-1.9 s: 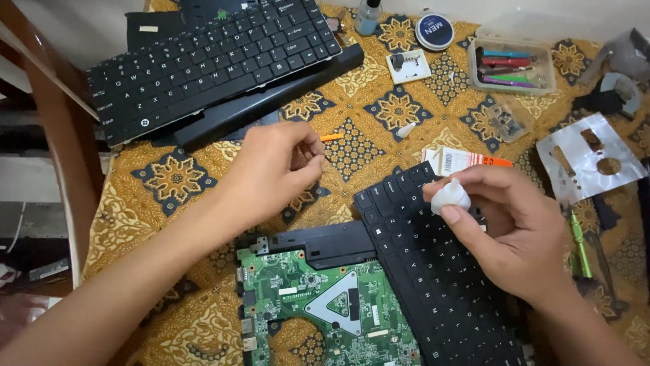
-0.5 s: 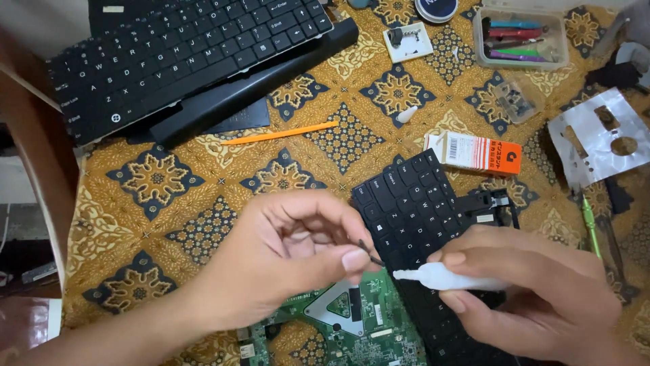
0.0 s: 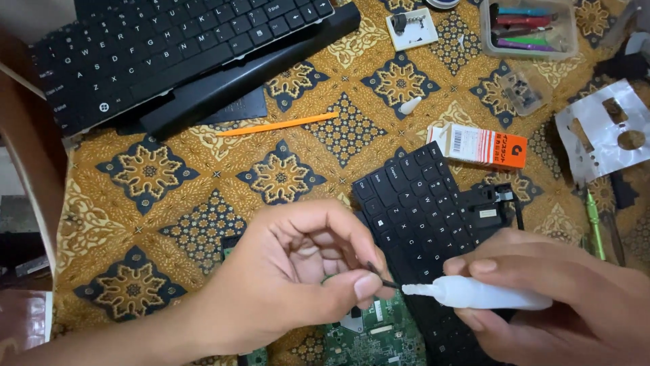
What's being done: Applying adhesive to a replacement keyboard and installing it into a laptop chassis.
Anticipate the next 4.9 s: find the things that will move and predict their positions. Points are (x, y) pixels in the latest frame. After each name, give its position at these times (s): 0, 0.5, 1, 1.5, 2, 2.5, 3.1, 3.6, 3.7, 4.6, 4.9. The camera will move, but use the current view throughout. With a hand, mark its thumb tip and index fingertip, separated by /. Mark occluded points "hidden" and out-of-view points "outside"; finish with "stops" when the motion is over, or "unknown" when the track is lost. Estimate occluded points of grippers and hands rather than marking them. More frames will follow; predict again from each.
white glue bottle: (482, 293) (480, 288) (480, 280) (473, 231) (459, 216) (461, 219) (460, 219) (455, 219) (455, 220) (457, 226) (465, 229)
small black plastic piece: (383, 278) (384, 276) (385, 266) (384, 220) (377, 202) stops
left hand: (376, 281)/(372, 263) (378, 280)/(370, 264) (379, 269)/(372, 256) (376, 228)/(374, 217) (370, 208)/(369, 199) (368, 210)/(366, 200) (366, 212)/(365, 204) (365, 205)/(367, 205) (366, 205)/(368, 206) (369, 216)/(367, 207) (372, 214)/(366, 203)
right hand: (478, 323)/(470, 254) (480, 312)/(470, 259) (478, 302)/(476, 252) (468, 256)/(460, 207) (448, 227)/(447, 191) (452, 235)/(452, 193) (445, 232)/(448, 193) (442, 234)/(446, 195) (441, 236)/(445, 195) (443, 238)/(447, 200) (459, 250)/(447, 193)

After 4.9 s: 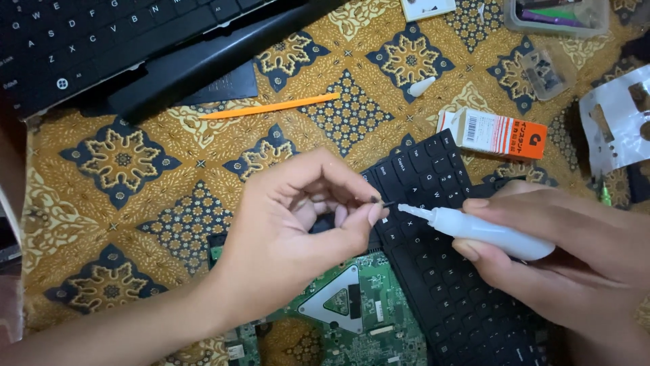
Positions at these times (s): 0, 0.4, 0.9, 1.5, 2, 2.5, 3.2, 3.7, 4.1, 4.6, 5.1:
white glue bottle: (482, 232) (480, 231) (480, 230) (476, 227) (497, 215) (501, 242) (489, 240) (480, 203) (429, 181) (458, 156) (469, 175)
small black plastic piece: (385, 203) (384, 203) (382, 202) (381, 202) (383, 209) (389, 231) (386, 222) (334, 166) (297, 152) hidden hidden
black replacement laptop keyboard: (457, 250) (457, 250) (457, 250) (457, 250) (457, 250) (457, 250) (457, 250) (457, 250) (446, 244) (448, 237) (453, 238)
left hand: (381, 216)/(375, 203) (381, 214)/(375, 204) (379, 213)/(375, 203) (380, 214)/(372, 203) (379, 220)/(371, 206) (380, 235)/(375, 223) (381, 224)/(374, 215) (330, 181)/(330, 172) (299, 163)/(299, 153) (342, 182)/(355, 185) (367, 206)/(383, 179)
right hand: (473, 254)/(465, 190) (473, 253)/(464, 193) (476, 256)/(462, 197) (474, 254)/(457, 190) (479, 241)/(485, 185) (500, 264)/(492, 214) (475, 261)/(481, 218) (467, 228)/(487, 176) (425, 193)/(433, 158) (451, 162)/(473, 130) (463, 183)/(489, 153)

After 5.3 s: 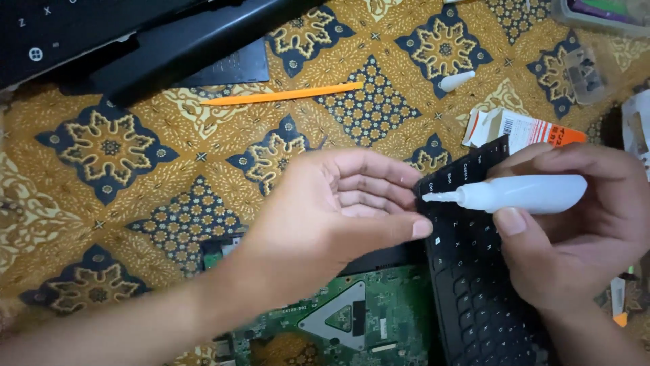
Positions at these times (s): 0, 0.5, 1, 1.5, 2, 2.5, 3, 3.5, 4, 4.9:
white glue bottle: (514, 194) (541, 201) (558, 179) (525, 184) (531, 192) (530, 195) (530, 198) (548, 183) (530, 201) (488, 296)
black replacement laptop keyboard: (487, 260) (489, 263) (485, 259) (483, 258) (487, 258) (488, 258) (488, 258) (490, 258) (474, 249) (464, 265)
left hand: (426, 228)/(421, 182) (423, 214)/(418, 190) (417, 210)/(381, 168) (416, 209)/(377, 163) (416, 209)/(379, 162) (416, 206)/(377, 161) (414, 206)/(377, 160) (416, 206)/(378, 161) (400, 208)/(370, 165) (506, 342)/(510, 318)
right hand: (505, 203)/(546, 163) (518, 206)/(571, 173) (532, 190)/(514, 166) (509, 191)/(498, 165) (511, 196)/(496, 181) (513, 197)/(510, 170) (515, 199)/(518, 165) (529, 182)/(494, 183) (508, 227)/(537, 183) (449, 305)/(475, 252)

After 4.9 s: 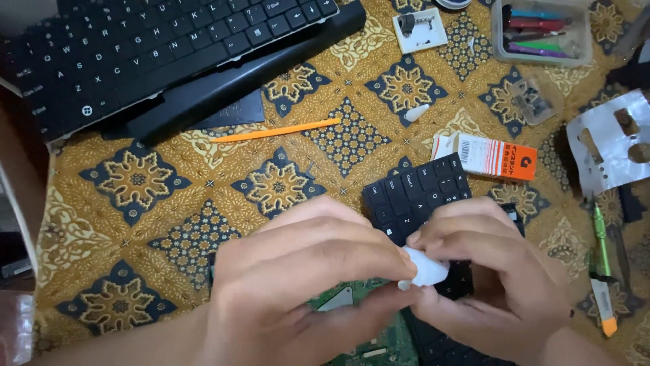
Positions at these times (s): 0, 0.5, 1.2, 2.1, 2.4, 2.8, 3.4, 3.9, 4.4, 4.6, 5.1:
white glue bottle: (426, 268) (409, 261) (445, 235) (436, 278) (446, 283) (438, 284) (455, 276) (446, 255) (451, 242) (454, 237) (439, 231)
left hand: (422, 287)/(420, 267) (398, 273)/(407, 240) (445, 257)/(453, 240) (436, 314)/(426, 307) (449, 326)/(443, 304) (438, 319)/(423, 312) (465, 298)/(429, 295) (453, 269)/(420, 273) (470, 269)/(441, 252) (466, 260)/(456, 235) (457, 252)/(444, 233)
right hand: (410, 289)/(426, 243) (383, 270)/(395, 243) (415, 239)/(422, 223) (411, 280)/(421, 263) (418, 281)/(424, 267) (405, 286)/(421, 268) (439, 285)/(438, 268) (425, 262)/(419, 258) (421, 250)/(414, 236) (422, 239)/(410, 217) (412, 230)/(410, 217)

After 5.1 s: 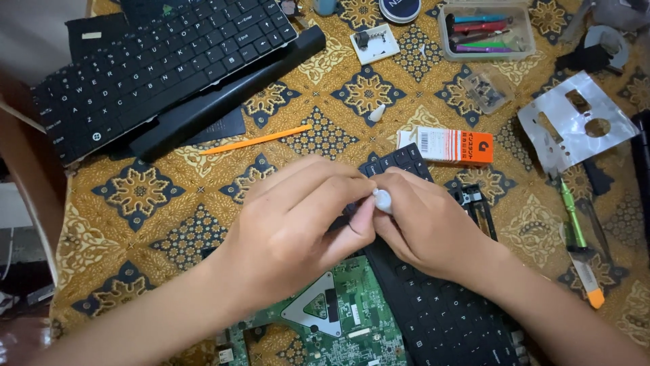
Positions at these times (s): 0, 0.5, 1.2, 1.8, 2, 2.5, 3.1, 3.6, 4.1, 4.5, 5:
white glue bottle: (383, 200) (376, 203) (378, 206) (379, 204) (377, 208) (372, 211) (392, 214) hidden hidden hidden (386, 226)
left hand: (376, 203)/(370, 192) (362, 199)/(355, 207) (362, 197)/(364, 200) (371, 202)/(372, 197) (367, 201)/(362, 203) (360, 202)/(356, 211) (391, 223)/(386, 214) (384, 254)/(380, 253) (389, 257)/(379, 254) (383, 247)/(372, 246) (382, 243)/(368, 240)
right hand: (371, 209)/(370, 198) (366, 213)/(366, 200) (365, 216)/(366, 205) (367, 212)/(361, 205) (364, 216)/(356, 206) (360, 220)/(364, 218) (374, 222)/(382, 223) (372, 246)/(385, 239) (373, 248)/(375, 238) (370, 244)/(378, 233) (374, 238)/(379, 233)

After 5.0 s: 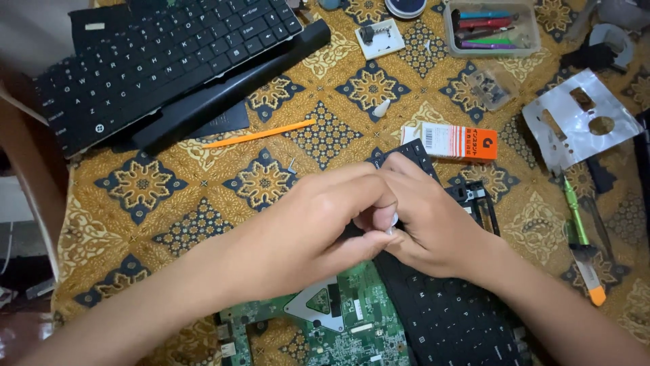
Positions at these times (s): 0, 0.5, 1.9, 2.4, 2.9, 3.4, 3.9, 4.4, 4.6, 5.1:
white glue bottle: (394, 219) (399, 199) (408, 175) (425, 197) (419, 186) (419, 183) (424, 194) stops
small black plastic piece: (291, 165) hidden (292, 158) (308, 176) (328, 197) (332, 191) stops
left hand: (390, 235)/(377, 232) (392, 220)/(383, 218) (287, 167)/(299, 150) (320, 187)/(351, 170) (334, 212)/(336, 196) (332, 206)/(328, 178) (340, 212)/(313, 157) (339, 209)/(313, 158) (338, 207)/(315, 157) (341, 208)/(318, 159)
right hand: (383, 230)/(385, 226) (383, 206)/(380, 203) (401, 184)/(406, 170) (414, 212)/(415, 179) (415, 195)/(405, 175) (406, 193)/(404, 177) (421, 196)/(409, 181) stops

